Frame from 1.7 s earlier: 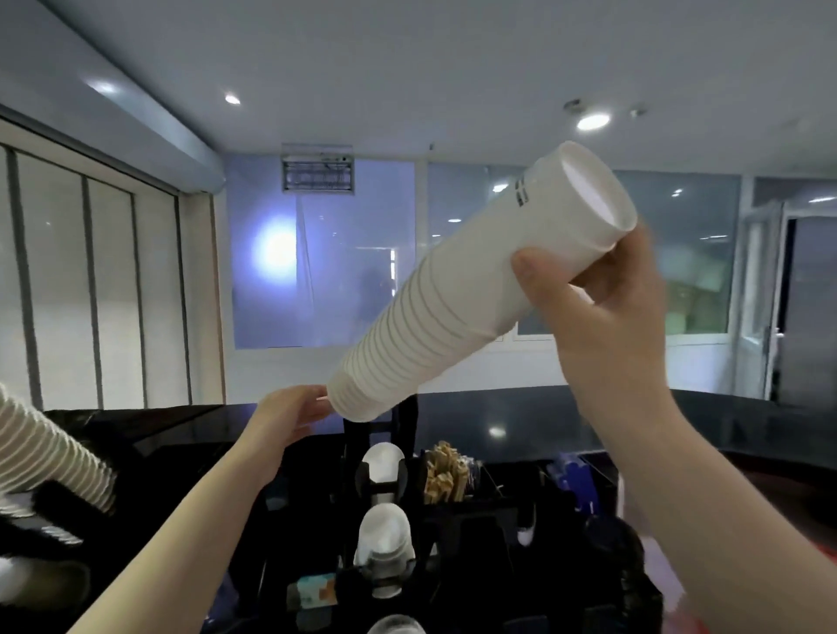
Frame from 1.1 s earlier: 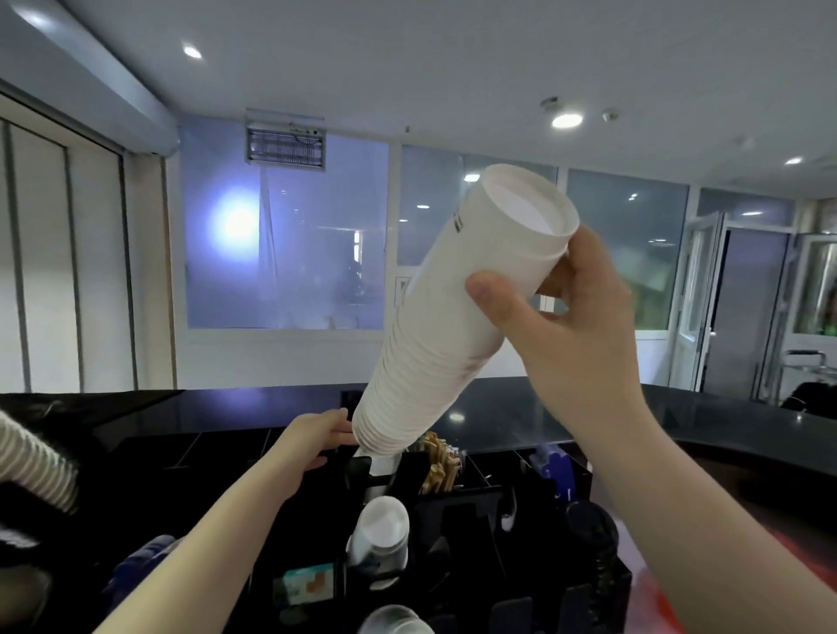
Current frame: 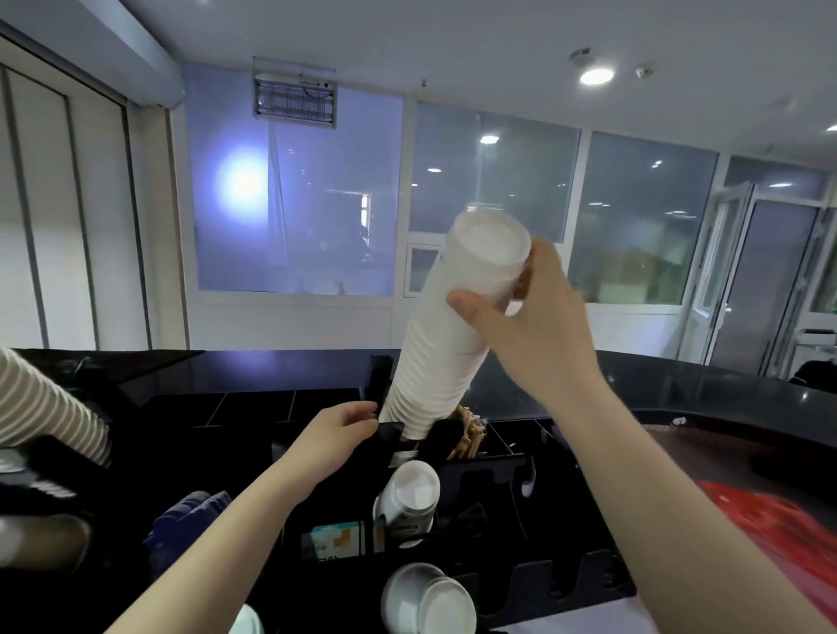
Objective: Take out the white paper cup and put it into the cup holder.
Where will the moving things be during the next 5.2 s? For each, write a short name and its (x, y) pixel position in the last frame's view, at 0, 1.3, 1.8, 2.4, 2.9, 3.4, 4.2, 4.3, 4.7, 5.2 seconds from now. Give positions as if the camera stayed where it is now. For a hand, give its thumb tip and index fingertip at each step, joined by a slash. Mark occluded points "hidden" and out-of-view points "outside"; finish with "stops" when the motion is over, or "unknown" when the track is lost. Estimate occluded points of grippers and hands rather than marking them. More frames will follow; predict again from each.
tall stack of white paper cups: (451, 324) (450, 331) (450, 333) (421, 368) (421, 368) (421, 368) (421, 368) (421, 368) (422, 360) (400, 402)
short stack of white paper cups: hidden hidden hidden (562, 347) (473, 462) (429, 466) (418, 494) stops
left hand: (375, 421)/(379, 399) (451, 409)/(415, 340) (441, 415)/(413, 355) (413, 460)/(392, 384) (448, 542)/(430, 441) (401, 517)/(367, 428) (398, 455)/(367, 388) (416, 443)/(386, 372) (426, 434)/(396, 361) (419, 429)/(404, 370)
right hand: (450, 294)/(500, 237) (409, 394)/(457, 336) (411, 386)/(464, 338) (461, 419)/(503, 365) (454, 501)/(487, 424) (412, 493)/(448, 422) (419, 430)/(458, 367) (407, 425)/(442, 366) (391, 406)/(437, 351) (396, 380)/(443, 331)

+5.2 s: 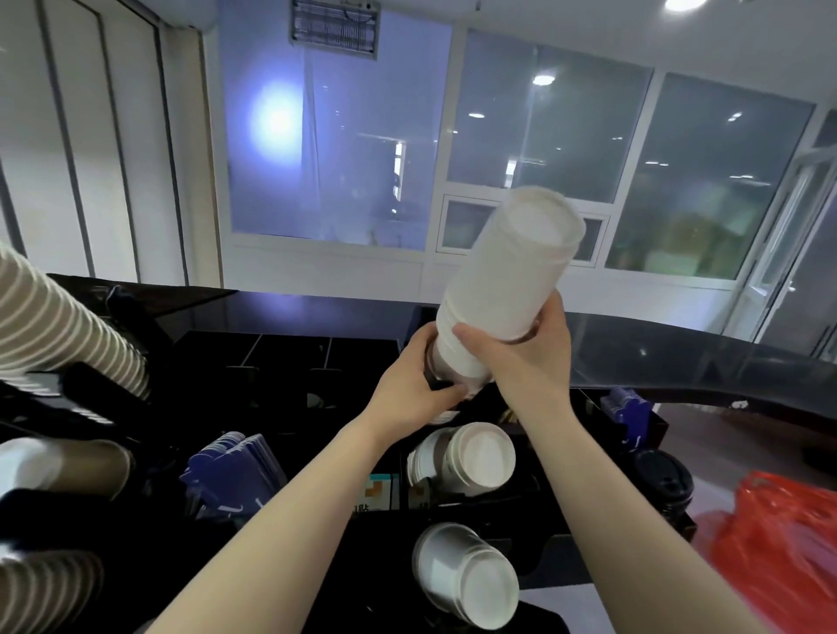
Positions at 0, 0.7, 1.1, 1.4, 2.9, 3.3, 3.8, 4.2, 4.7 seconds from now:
tall stack of white paper cups: (451, 359) (470, 345) (470, 345) (470, 345) (470, 345) (469, 338) (474, 337) (460, 362) (470, 335)
short stack of white paper cups: (510, 275) (564, 450) (570, 536) (530, 566) (480, 580) stops
short stack of white paper cups: hidden hidden hidden hidden hidden hidden hidden (527, 304) (524, 429)
left hand: (469, 390)/(456, 325) (524, 560)/(493, 425) (492, 611)/(488, 499) (418, 571)/(449, 525) (450, 415)/(434, 336) (453, 421)/(427, 339) (456, 410)/(426, 335) (454, 415)/(440, 343) (487, 513)/(431, 367)
right hand: (452, 335)/(512, 282) (529, 518)/(543, 438) (542, 604)/(609, 496) (494, 629)/(565, 519) (470, 383)/(515, 325) (448, 374)/(471, 325) (450, 360)/(483, 318) (481, 337)/(509, 299) (498, 469)/(507, 416)

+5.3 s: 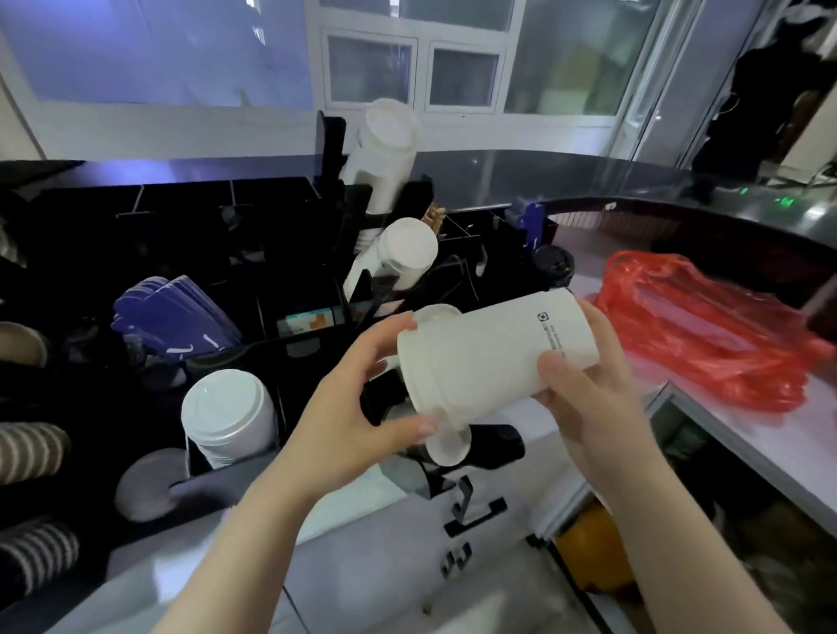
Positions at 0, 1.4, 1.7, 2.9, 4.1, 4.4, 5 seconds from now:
tall stack of white paper cups: (381, 154) (381, 154) (381, 154) (378, 155) (368, 179) (368, 165) (368, 165)
short stack of white paper cups: (497, 356) (438, 435) (434, 430) (426, 422) stops
short stack of white paper cups: hidden hidden hidden hidden (399, 134) (464, 102) (453, 294)
left hand: (433, 417)/(417, 315) (363, 398)/(378, 365) (355, 385)/(373, 359) (375, 197)/(336, 141) (373, 216)/(364, 156) (377, 203)/(333, 135) (385, 339)/(398, 313)
right hand: (531, 361)/(546, 300) (470, 422)/(455, 406) (458, 401)/(447, 388) (361, 187)/(381, 135) (375, 149)/(403, 100) (439, 123)/(457, 88) (486, 299)/(504, 245)

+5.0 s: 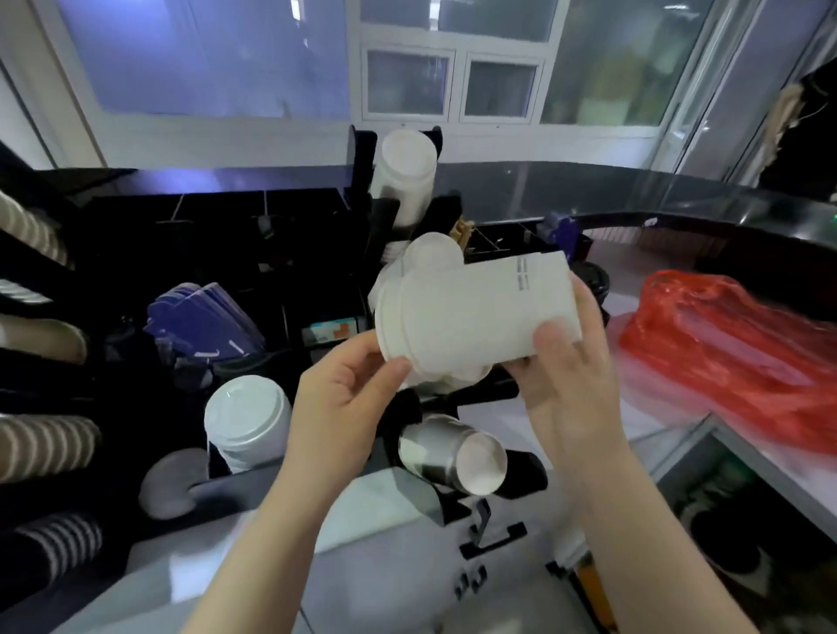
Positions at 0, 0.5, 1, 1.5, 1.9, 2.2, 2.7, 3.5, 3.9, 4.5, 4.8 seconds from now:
short stack of white paper cups: (477, 314) (564, 440) (496, 458) (463, 452) stops
left hand: (404, 360)/(418, 335) (403, 480)/(415, 447) (438, 529)/(442, 481) (423, 518)/(436, 484) (398, 455)/(414, 428) (393, 417)/(412, 389) (347, 328)/(365, 298) (324, 276)/(339, 245) (334, 286)/(348, 256) (344, 292)/(359, 262) (345, 293)/(360, 263)
right hand: (511, 326)/(533, 268) (612, 457)/(630, 386) (492, 498)/(512, 413) (464, 488)/(471, 418) (464, 491)/(474, 414) (503, 418)/(502, 393) (455, 307)/(445, 288) (378, 177)/(383, 126) (404, 177)/(406, 130) (409, 205)/(407, 137) (400, 204)/(409, 151)

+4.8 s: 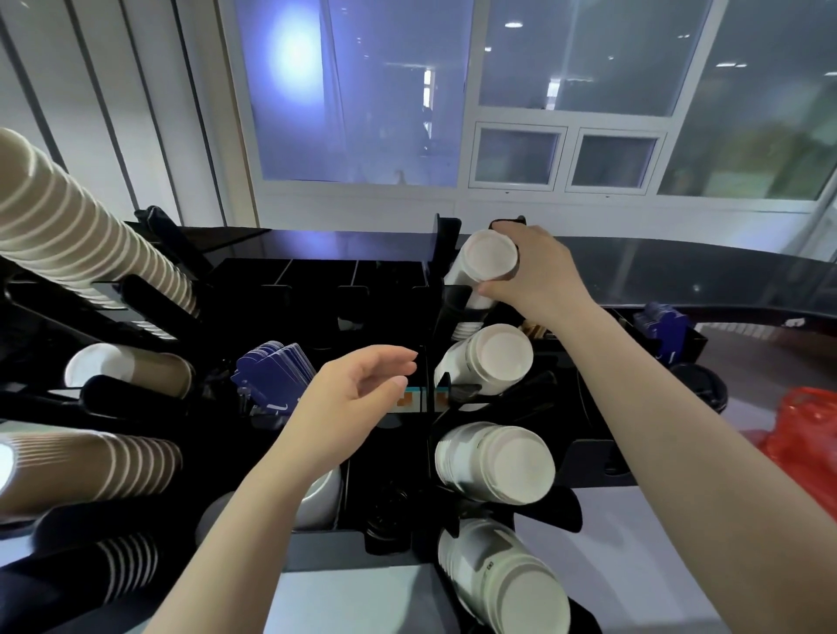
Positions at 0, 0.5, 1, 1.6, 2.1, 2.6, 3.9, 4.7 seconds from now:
stack of brown paper cups: hidden hidden hidden hidden outside outside (1, 139) outside
left hand: (400, 378)/(419, 351) (402, 380)/(421, 353) (407, 381)/(429, 354) (446, 431)/(473, 407) (289, 516)/(317, 473) outside (56, 282)/(26, 188) outside
right hand: (474, 289)/(490, 239) (482, 294)/(494, 233) (493, 286)/(520, 234) (576, 392)/(572, 364) (363, 451)/(342, 423) (73, 575)/(36, 531) outside/(35, 160) outside

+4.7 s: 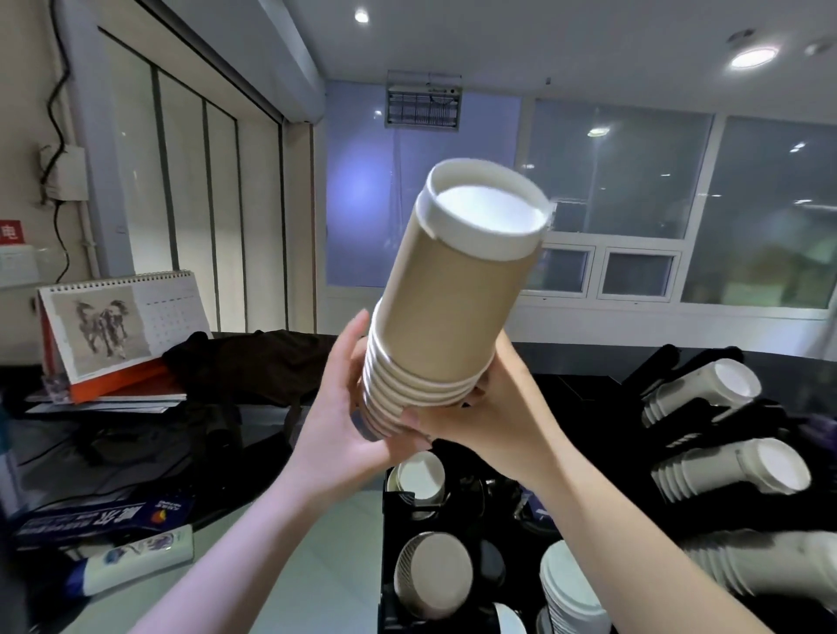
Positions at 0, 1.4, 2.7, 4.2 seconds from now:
stack of brown paper cups: (451, 301) (427, 451) (424, 473) (424, 473)
short stack of brown paper cups: hidden (430, 357) (430, 351) (441, 376)
left hand: (426, 435)/(379, 319) (406, 488)/(405, 442) (442, 407)/(412, 348) (402, 395)/(404, 358)
right hand: (402, 415)/(432, 320) (405, 480)/(415, 412) (409, 391)/(431, 335) (427, 442)/(446, 358)

